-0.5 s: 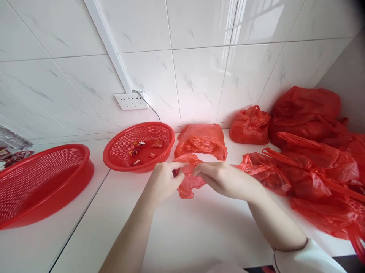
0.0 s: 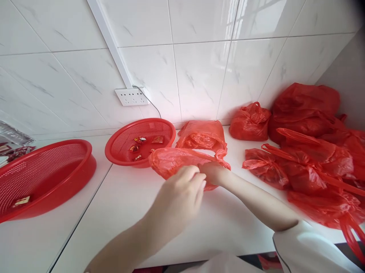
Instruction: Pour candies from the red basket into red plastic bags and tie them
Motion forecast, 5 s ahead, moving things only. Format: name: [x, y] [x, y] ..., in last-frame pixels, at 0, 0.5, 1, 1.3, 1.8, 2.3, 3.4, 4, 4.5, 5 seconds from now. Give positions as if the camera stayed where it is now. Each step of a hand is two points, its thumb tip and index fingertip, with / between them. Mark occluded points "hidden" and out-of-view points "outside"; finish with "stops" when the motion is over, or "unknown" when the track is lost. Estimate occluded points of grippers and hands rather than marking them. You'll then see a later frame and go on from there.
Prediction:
red perforated basket: [140, 142] [140, 142] [140, 142] [140, 142] [140, 142] [137, 133] [176, 126] [157, 124] [188, 129] [176, 127]
red plastic bag: [182, 163] [194, 183] [189, 185] [189, 182] [188, 184] [187, 180] stops
red and gold candy packet: [158, 140] [158, 140] [158, 140] [158, 140] [158, 140] [158, 128] [193, 139] [194, 176] stops
silver and yellow wrapped candies: [140, 140] [140, 140] [140, 140] [140, 140] [140, 140] [133, 123] [179, 148] [170, 145] [190, 149] [195, 137]
dark red wrapped candies: [136, 153] [136, 153] [136, 153] [136, 153] [136, 153] [130, 145] [169, 155] [159, 154] [177, 156] [178, 154]
left hand: [198, 179]/[201, 179] [168, 194]/[179, 180] [177, 191]/[188, 175] [179, 193]/[188, 174] [145, 152]/[159, 155] [152, 164]/[151, 159] [177, 168]/[177, 165] [168, 165]/[169, 161] [181, 172]/[182, 172] [177, 168]/[177, 165]

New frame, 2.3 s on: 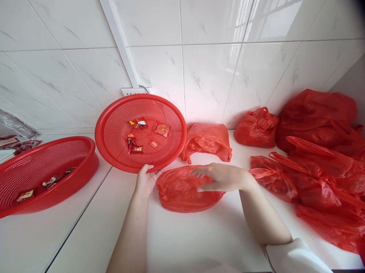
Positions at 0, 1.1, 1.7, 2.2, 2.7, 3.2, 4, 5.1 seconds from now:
red perforated basket: [141, 133] [181, 129] [161, 126] [193, 132] [181, 130] [172, 129] [177, 127] [182, 126]
red and gold candy packet: [162, 130] [198, 143] [198, 182] stops
silver and yellow wrapped candies: [137, 123] [183, 151] [174, 147] [194, 153] [200, 142] [201, 144] [180, 187] [180, 187]
dark red wrapped candies: [133, 145] [172, 157] [162, 156] [181, 159] [182, 157] [176, 157] [178, 157] [182, 163]
left hand: [154, 166]/[154, 161] [179, 172]/[180, 169] [171, 168]/[172, 164] [184, 176]/[185, 176] [180, 172]/[180, 168] [175, 170]/[175, 166] [176, 171]/[176, 165] [178, 171]/[181, 164]
right hand: [200, 190]/[191, 176] [201, 145]/[204, 151] [197, 172]/[196, 168] [195, 160]/[193, 148] [204, 135]/[201, 138] [201, 140]/[199, 141] [187, 164]/[184, 153] [186, 168]/[182, 164]

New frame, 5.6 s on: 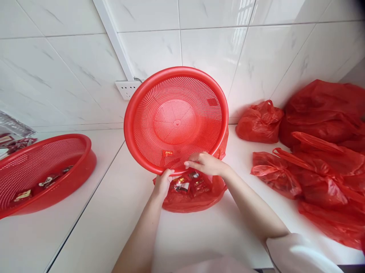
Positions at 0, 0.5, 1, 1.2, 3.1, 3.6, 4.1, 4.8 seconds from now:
red perforated basket: [176, 121] [164, 122] [152, 122] [159, 123] outside [25, 189] [33, 185] [33, 185]
red perforated basket: [42, 174] [42, 174] [42, 174] [42, 174] hidden [147, 140] stops
red plastic bag: [192, 194] [192, 194] [192, 194] [192, 194] [192, 194] [192, 194] [192, 194] [199, 184]
dark red wrapped candies: [177, 162] [181, 167] [194, 193] [194, 193] [194, 193] [194, 193] hidden hidden
right hand: [185, 164]/[187, 170] [184, 168]/[177, 164] [197, 157]/[188, 148] [196, 151]/[196, 144] [48, 234]/[64, 202] [69, 211]/[86, 171] [138, 206]/[131, 190] [253, 133]/[255, 131]

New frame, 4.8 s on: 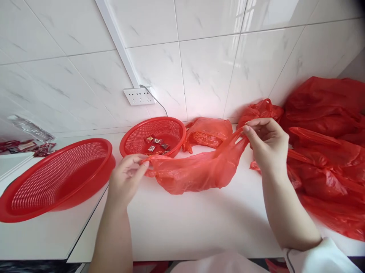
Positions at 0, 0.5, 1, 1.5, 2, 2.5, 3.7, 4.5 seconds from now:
red plastic bag: [197, 171] [190, 179] [191, 176] [187, 171] [192, 177] [192, 171] [200, 161] [251, 152]
left hand: [149, 163]/[148, 162] [204, 175]/[204, 151] [183, 142]/[196, 151] [185, 167]/[191, 171] [179, 161]/[193, 158] [180, 149]/[176, 158] [164, 148]/[159, 155] [177, 155]/[176, 157]
right hand: [245, 128]/[247, 126] [203, 161]/[195, 165] [201, 148]/[199, 147] [197, 166]/[193, 161] [194, 147]/[189, 142] [199, 139]/[208, 147] [240, 117]/[235, 124] [261, 135]/[255, 129]

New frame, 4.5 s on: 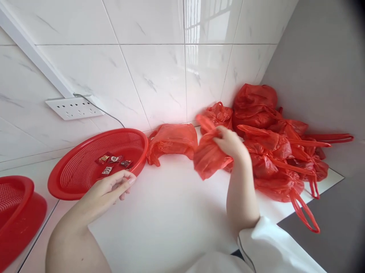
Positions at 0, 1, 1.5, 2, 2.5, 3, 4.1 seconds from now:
red plastic bag: [211, 157] [226, 164] stops
red plastic bag: hidden hidden [165, 156] [148, 153] [60, 168] [111, 187] [157, 195]
red bag of spare bags: [173, 141] [173, 141] [173, 141] [177, 175] [171, 162] [169, 149] [169, 149]
left hand: [134, 180]/[134, 182] [140, 187]/[142, 189] [165, 178]/[166, 167] [161, 165]/[134, 147] [64, 164]/[65, 162] [142, 179]/[141, 149] unknown
right hand: [217, 139]/[212, 134] [177, 157]/[173, 150] [176, 143]/[175, 141] [179, 138]/[178, 133] [164, 192]/[157, 191] [167, 159]/[159, 162] [191, 164]/[190, 167]

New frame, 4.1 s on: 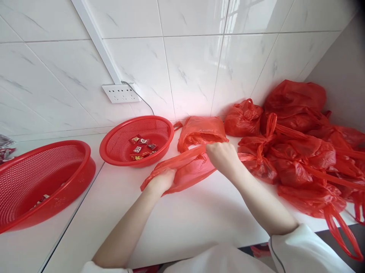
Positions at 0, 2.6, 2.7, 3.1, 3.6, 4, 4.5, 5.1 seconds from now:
red perforated basket: [137, 140] [138, 139] [136, 137] [131, 114] [160, 122] [170, 121] [166, 121] [157, 117]
red and silver wrapped candies: [143, 148] [145, 147] [141, 145] [147, 135] [166, 140] [173, 141] [173, 147] [169, 146]

